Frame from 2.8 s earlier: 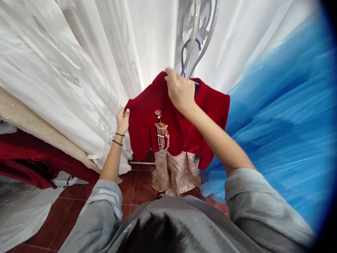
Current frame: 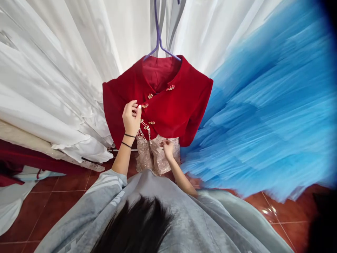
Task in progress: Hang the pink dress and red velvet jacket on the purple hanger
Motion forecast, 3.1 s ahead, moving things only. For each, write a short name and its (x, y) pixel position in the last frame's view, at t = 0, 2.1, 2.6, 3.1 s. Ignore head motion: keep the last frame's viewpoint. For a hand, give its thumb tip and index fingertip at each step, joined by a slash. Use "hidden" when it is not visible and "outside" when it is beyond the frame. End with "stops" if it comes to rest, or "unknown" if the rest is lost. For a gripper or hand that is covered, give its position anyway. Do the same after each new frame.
red velvet jacket: (159, 105) hidden hidden (152, 185)
pink brocade dress: (156, 156) hidden (151, 134) (151, 137)

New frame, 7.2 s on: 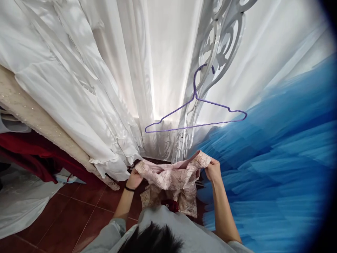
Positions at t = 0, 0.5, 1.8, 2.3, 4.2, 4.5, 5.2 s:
red velvet jacket: (170, 205) (170, 205) (170, 205) (170, 205) (166, 186) (151, 191) (162, 221)
pink brocade dress: (171, 181) (168, 164) (188, 167) (185, 165) (184, 168) stops
left hand: (144, 175)/(142, 171) (141, 126)/(138, 122) (148, 124)/(145, 123) (151, 119)/(148, 118) (165, 180)/(164, 170) unknown
right hand: (199, 160)/(200, 155) (201, 158)/(204, 152) (226, 131)/(232, 133) (235, 131)/(228, 130) (173, 178)/(174, 176) (192, 178)/(192, 178) (191, 197)/(194, 185)

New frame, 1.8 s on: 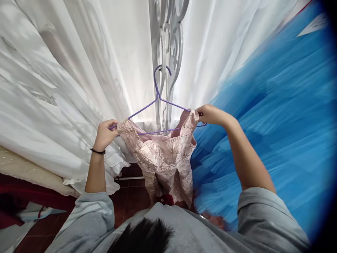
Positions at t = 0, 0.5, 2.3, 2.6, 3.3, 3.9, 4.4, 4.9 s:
red velvet jacket: (166, 200) (166, 200) (152, 186) (137, 194) (145, 218) (138, 188) (146, 193) (131, 190)
left hand: (123, 129)/(120, 128) (125, 123)/(123, 122) (152, 180)/(149, 171) unknown
right hand: (193, 122)/(198, 123) (199, 121)/(195, 120) (159, 175)/(159, 174) (174, 170)/(174, 170) (169, 186)/(173, 176) (149, 171)/(147, 158) (151, 160)/(153, 160) (141, 155)/(142, 153)

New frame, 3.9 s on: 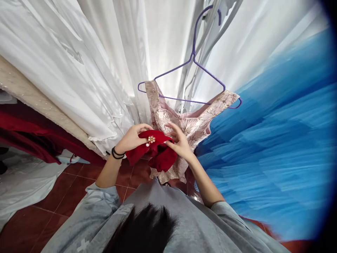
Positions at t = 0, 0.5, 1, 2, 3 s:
red velvet jacket: (155, 150) (162, 156) (153, 147) (134, 94) (161, 90)
left hand: (150, 141)/(154, 132) (153, 140)/(156, 141) (136, 120)/(140, 124) (132, 47)/(128, 49) (164, 74)/(163, 76)
right hand: (165, 140)/(164, 128) (169, 130)/(170, 131) (161, 123)/(161, 122) (213, 102)/(212, 112) (211, 106)/(209, 115)

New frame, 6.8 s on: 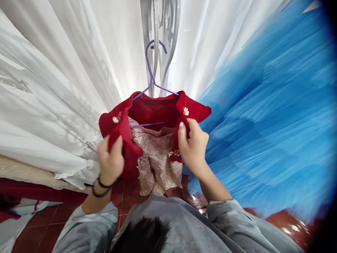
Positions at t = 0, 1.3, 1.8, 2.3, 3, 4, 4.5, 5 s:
red velvet jacket: (155, 116) (164, 125) (160, 127) (159, 126) (161, 128) (164, 125) (163, 129) (159, 127)
left hand: (125, 133)/(131, 135) (156, 107)/(154, 109) (160, 109)/(160, 114) (163, 117)/(158, 120) (163, 116)/(157, 118) (148, 117)/(150, 118) (148, 128)/(144, 131) (116, 113)/(112, 105)
right hand: (180, 122)/(176, 118) (158, 154)/(161, 147) (138, 146)/(136, 137) (186, 149)/(184, 153) (181, 152)/(178, 153) (150, 148)/(148, 154) unknown

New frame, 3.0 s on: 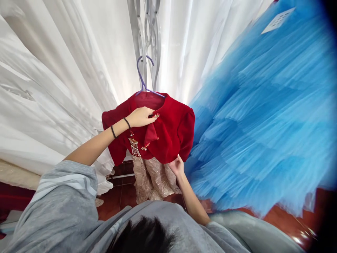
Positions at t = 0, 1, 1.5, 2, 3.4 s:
left hand: (155, 117)/(150, 120) (142, 119)/(144, 121) (141, 128)/(139, 132) (113, 116)/(109, 110) (115, 132)/(111, 131)
right hand: (176, 153)/(174, 155) (145, 150)/(145, 156) unknown

